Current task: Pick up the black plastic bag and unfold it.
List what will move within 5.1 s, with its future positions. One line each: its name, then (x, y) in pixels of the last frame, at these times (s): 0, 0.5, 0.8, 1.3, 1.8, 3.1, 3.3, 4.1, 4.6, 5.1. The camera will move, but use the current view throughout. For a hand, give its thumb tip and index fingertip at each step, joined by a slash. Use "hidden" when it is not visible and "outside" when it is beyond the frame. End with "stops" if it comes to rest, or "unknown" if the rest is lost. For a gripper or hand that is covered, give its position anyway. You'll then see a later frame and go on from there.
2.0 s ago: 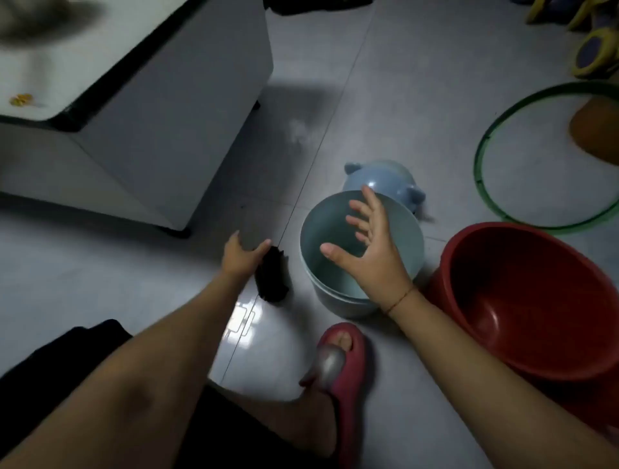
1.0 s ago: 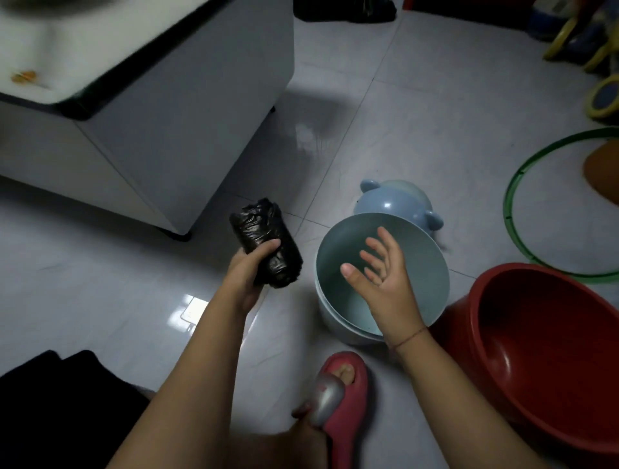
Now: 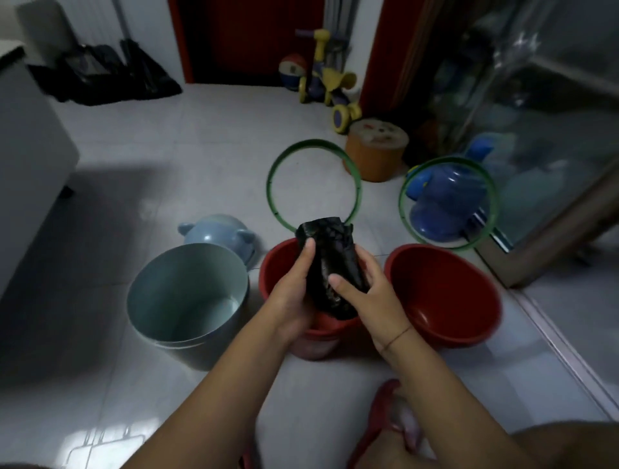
roll of black plastic bags: (332, 266) (369, 273) (384, 291) (361, 299) (331, 309) (370, 323) (370, 323) (327, 341) (343, 336) (316, 328)
black plastic bag: hidden hidden hidden hidden (396, 271) (418, 298) (424, 292) (415, 370) (421, 350) (421, 350)
left hand: (318, 240)/(343, 251) (381, 295)/(364, 250) (360, 277)/(381, 251) (345, 257)/(388, 274) (300, 260)/(347, 259) (332, 284)/(393, 281) (354, 291)/(389, 282) (308, 303)/(336, 303) (338, 302)/(357, 298) (290, 284)/(333, 285)
right hand: (327, 276)/(341, 244) (403, 261)/(365, 267) (400, 250)/(369, 252) (371, 256)/(378, 256) (432, 249)/(437, 255) (430, 290)/(422, 290) (453, 283)/(446, 282) (456, 313)/(444, 324) (355, 299)/(341, 311) (350, 283)/(351, 294)

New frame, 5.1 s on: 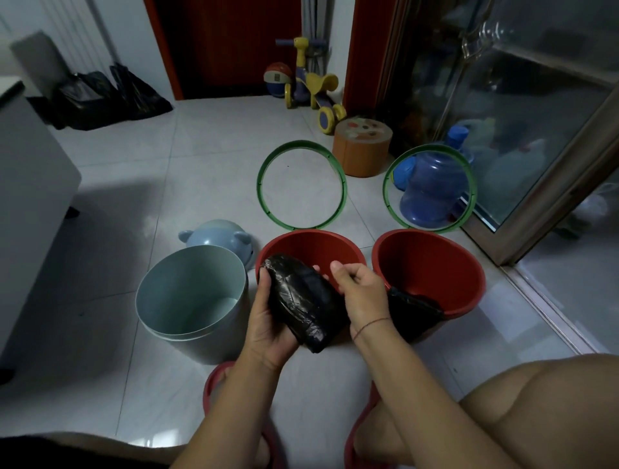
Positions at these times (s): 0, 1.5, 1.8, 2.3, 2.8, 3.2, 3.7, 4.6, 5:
roll of black plastic bags: (303, 302) (222, 315) (214, 309) (276, 303) (259, 303) (260, 314) (232, 332) (213, 328) (257, 294)
black plastic bag: hidden (285, 255) (279, 263) (280, 261) (281, 259) (287, 261) (284, 283) (276, 325) (276, 325)
left hand: (276, 265)/(318, 267) (208, 292)/(248, 268) (179, 299)/(221, 266) (267, 281)/(292, 278) (220, 291)/(267, 269) (239, 291)/(279, 269) (213, 301)/(253, 279) (187, 306)/(223, 293) (241, 269)/(278, 273)
right hand: (332, 262)/(333, 271) (355, 210)/(343, 222) (343, 222)/(340, 242) (303, 288)/(296, 308) (299, 268)/(299, 263) (314, 255)/(312, 252) (334, 247)/(334, 252) (317, 269)/(342, 255) (256, 324)/(262, 279)

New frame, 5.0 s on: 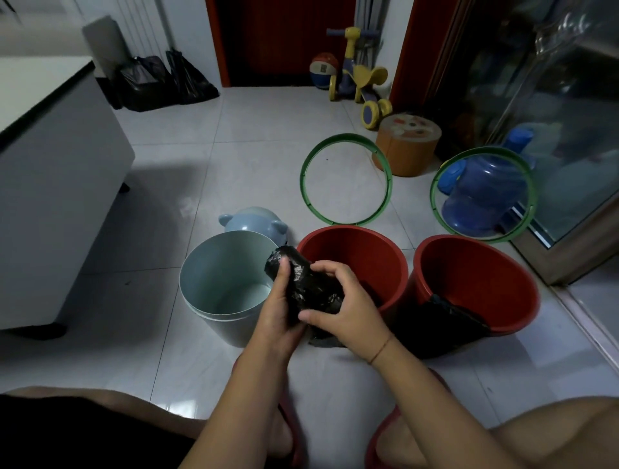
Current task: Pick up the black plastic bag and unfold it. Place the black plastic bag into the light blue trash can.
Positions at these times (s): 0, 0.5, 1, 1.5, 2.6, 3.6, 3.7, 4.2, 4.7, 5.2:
roll of black plastic bags: (303, 285) (284, 293) (268, 300) (309, 296) (246, 308) (115, 307) (111, 296) (94, 295) (46, 257) (160, 306)
black plastic bag: hidden (338, 270) (323, 260) hidden (295, 267) (171, 264) (171, 254) (190, 246) (192, 250) (233, 276)
right hand: (300, 315)/(310, 271) (342, 249)/(342, 243) (304, 304)/(328, 280) (349, 241)/(298, 284) (315, 256)/(309, 251) (184, 249)/(178, 255) (188, 233)/(183, 239) (208, 217)/(215, 225) (240, 210)/(228, 213) (258, 232)/(248, 236)

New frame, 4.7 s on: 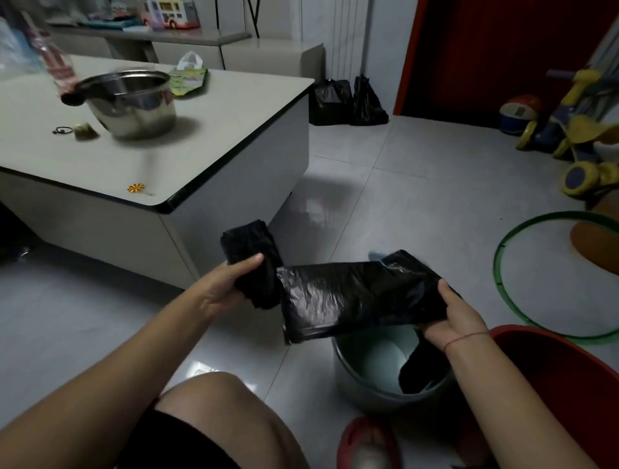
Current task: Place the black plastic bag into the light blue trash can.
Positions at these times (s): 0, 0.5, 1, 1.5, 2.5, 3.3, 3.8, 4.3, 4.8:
roll of black plastic bags: (253, 263) (295, 321) (296, 344) stops
black plastic bag: (366, 298) (392, 340) (387, 337) (438, 349) (499, 420) (478, 310) (487, 204) (440, 229) (400, 326)
left hand: (268, 262)/(271, 257) (306, 318)/(297, 313) (297, 330)/(271, 335) (365, 246)/(367, 302) (523, 332)/(518, 323) (389, 206)/(426, 214) (383, 6)/(419, 16) (332, 93)/(351, 140) (444, 267)/(421, 273)
right hand: (436, 276)/(420, 273) (438, 303)/(423, 302) (427, 298)/(410, 297) (452, 295)/(430, 282) (551, 324)/(532, 311) (609, 229)/outside outside (572, 116)/(558, 131) (484, 183)/(475, 192)

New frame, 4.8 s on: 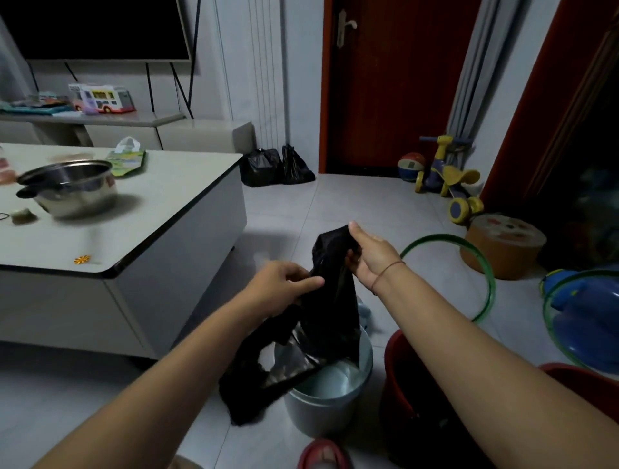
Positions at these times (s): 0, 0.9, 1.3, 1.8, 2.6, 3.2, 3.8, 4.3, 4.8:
black plastic bag: (308, 329) (324, 337) (311, 338) (325, 336) (322, 335) (323, 344) (319, 342) (319, 346) (323, 358)
left hand: (325, 279)/(315, 287) (277, 319)/(287, 325) (240, 320)/(252, 342) (306, 327)/(296, 316) (309, 302)/(301, 314) (298, 299)/(295, 309) (297, 335)/(297, 343) (291, 367)/(296, 374) (293, 383)/(296, 403)
right hand: (346, 223)/(341, 230) (370, 303)/(360, 323) (365, 312)/(364, 317) (367, 298)/(361, 309) (334, 299)/(337, 310) (355, 297)/(352, 322) (344, 327)/(344, 325) (330, 357)/(331, 349) (354, 374)/(368, 361)

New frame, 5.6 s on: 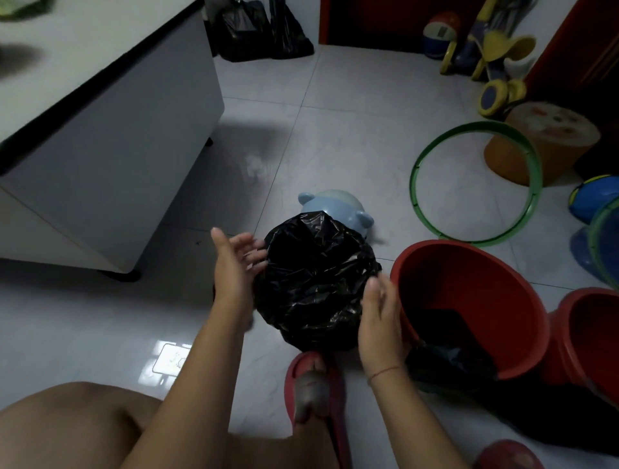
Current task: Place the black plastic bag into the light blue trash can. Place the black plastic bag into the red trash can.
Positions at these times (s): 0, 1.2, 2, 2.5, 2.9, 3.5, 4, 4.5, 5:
black plastic bag: (448, 353) (448, 353) (448, 353) (448, 353) (448, 353) (448, 353) (448, 353) (440, 371) (471, 414)
left hand: (216, 229)/(256, 235) (248, 255)/(262, 277) (267, 208)/(302, 229) (273, 234)/(296, 255) (285, 236)/(300, 258) (299, 218)/(321, 238) (421, 313)/(414, 341) (468, 327)/(468, 337) (544, 432)/(547, 452)
right hand: (373, 277)/(377, 265) (370, 231)/(372, 245) (292, 281)/(305, 306) (338, 221)/(327, 238) (320, 251)/(322, 275) (343, 226)/(327, 236) (516, 310)/(493, 314) (535, 358)/(496, 362) (529, 329)/(504, 329)

